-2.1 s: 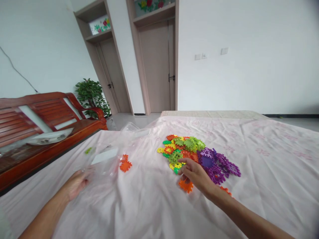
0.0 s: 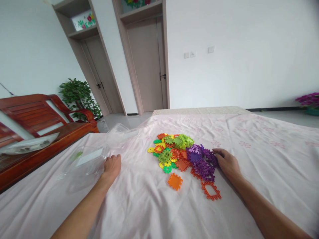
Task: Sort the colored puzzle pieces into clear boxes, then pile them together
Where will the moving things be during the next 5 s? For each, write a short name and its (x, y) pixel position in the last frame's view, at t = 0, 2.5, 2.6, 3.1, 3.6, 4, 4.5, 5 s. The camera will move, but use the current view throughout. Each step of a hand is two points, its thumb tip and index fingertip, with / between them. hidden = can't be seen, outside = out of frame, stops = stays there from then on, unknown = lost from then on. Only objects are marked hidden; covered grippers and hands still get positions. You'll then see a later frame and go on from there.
lime green puzzle piece: (77, 155) (59, 148) (59, 146) (120, 138) (165, 159) hidden hidden hidden
left hand: (117, 160)/(118, 160) (60, 148)/(61, 149) (60, 146)/(60, 146) (119, 140)/(121, 136) (166, 153)/(161, 141) (186, 147)/(182, 138) (177, 132)/(175, 127) (177, 137)/(175, 134)
right hand: (217, 155)/(212, 151) (216, 154)/(213, 152) (216, 154)/(213, 152) (215, 155)/(211, 152) (203, 161)/(204, 145) (192, 153)/(195, 140) (194, 134)/(197, 123) (190, 151)/(193, 135)

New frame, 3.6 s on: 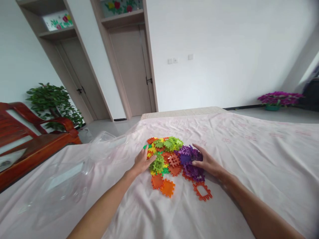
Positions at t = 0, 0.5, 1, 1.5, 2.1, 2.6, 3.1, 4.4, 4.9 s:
left hand: (157, 158)/(150, 146) (175, 150)/(171, 140) (166, 136)/(164, 130) (166, 140)/(164, 137) (170, 143)/(171, 137) (171, 173)/(168, 152) (173, 142)/(168, 133) (167, 143)/(168, 139) (163, 139)/(163, 134)
right hand: (192, 161)/(192, 145) (181, 155)/(183, 141) (182, 135)/(184, 124) (180, 153)/(181, 137) (187, 138)/(182, 132) (184, 146)/(181, 141) (191, 136)/(182, 135) (191, 140)/(185, 141) (190, 141)/(185, 143)

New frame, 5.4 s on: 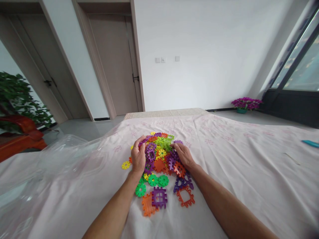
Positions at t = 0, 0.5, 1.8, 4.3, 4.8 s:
left hand: (144, 143)/(145, 137) (146, 147)/(142, 142) (166, 224)/(175, 174) unknown
right hand: (175, 144)/(170, 146) (175, 145)/(174, 143) (173, 142)/(169, 142) (185, 189)/(174, 155) (163, 158)/(163, 146)

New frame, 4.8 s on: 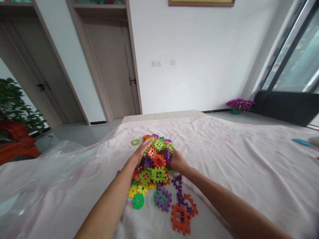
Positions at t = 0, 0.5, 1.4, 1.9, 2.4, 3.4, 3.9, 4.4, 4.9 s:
left hand: (152, 141)/(154, 141) (149, 170)/(145, 150) (141, 171)/(136, 159) (151, 169)/(147, 153) (194, 234)/(186, 190) (134, 165)/(136, 159) (136, 164)/(135, 156) (169, 192)/(171, 178) (170, 183)/(168, 178)
right hand: (163, 162)/(162, 149) (170, 144)/(169, 139) (177, 170)/(174, 154) (170, 164)/(166, 156) (176, 168)/(168, 158) (166, 171)/(164, 162) (167, 171)/(164, 159) (181, 154)/(174, 153) (178, 155)/(171, 157)

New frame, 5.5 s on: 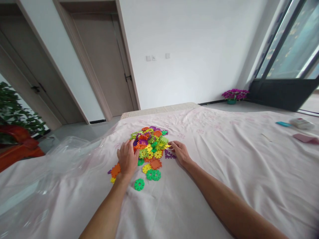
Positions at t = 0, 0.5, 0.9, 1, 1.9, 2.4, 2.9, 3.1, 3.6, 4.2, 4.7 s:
left hand: (138, 148)/(135, 141) (143, 153)/(143, 146) (142, 148)/(138, 139) (143, 151)/(134, 142) (142, 151)/(140, 147) (140, 150)/(139, 146) (136, 149)/(137, 145) (136, 150)/(137, 145) (138, 151)/(140, 146) (136, 153)/(139, 145) (138, 153)/(140, 143)
right hand: (171, 142)/(167, 144) (160, 159)/(156, 147) (164, 150)/(161, 143) (162, 151)/(161, 143) (163, 153)/(161, 142) (167, 147)/(167, 139) (163, 153)/(163, 137) (159, 160)/(159, 142) (161, 157)/(159, 144) (160, 158)/(161, 138) (163, 154)/(160, 147)

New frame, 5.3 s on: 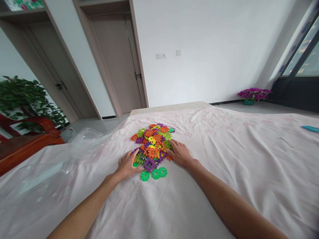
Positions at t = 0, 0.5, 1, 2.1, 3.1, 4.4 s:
pile of colorful puzzle pieces: (154, 147) (158, 149) (158, 149) (157, 150) stops
left hand: (143, 168)/(138, 150) (155, 145)/(156, 136) (163, 149)/(164, 136) (151, 136)/(145, 129) (156, 143)/(154, 135) (155, 146)/(157, 141)
right hand: (167, 150)/(167, 141) (167, 152)/(166, 139) (173, 142)/(172, 136) (174, 141)/(171, 140) (173, 142)/(169, 143) (173, 144)/(169, 143)

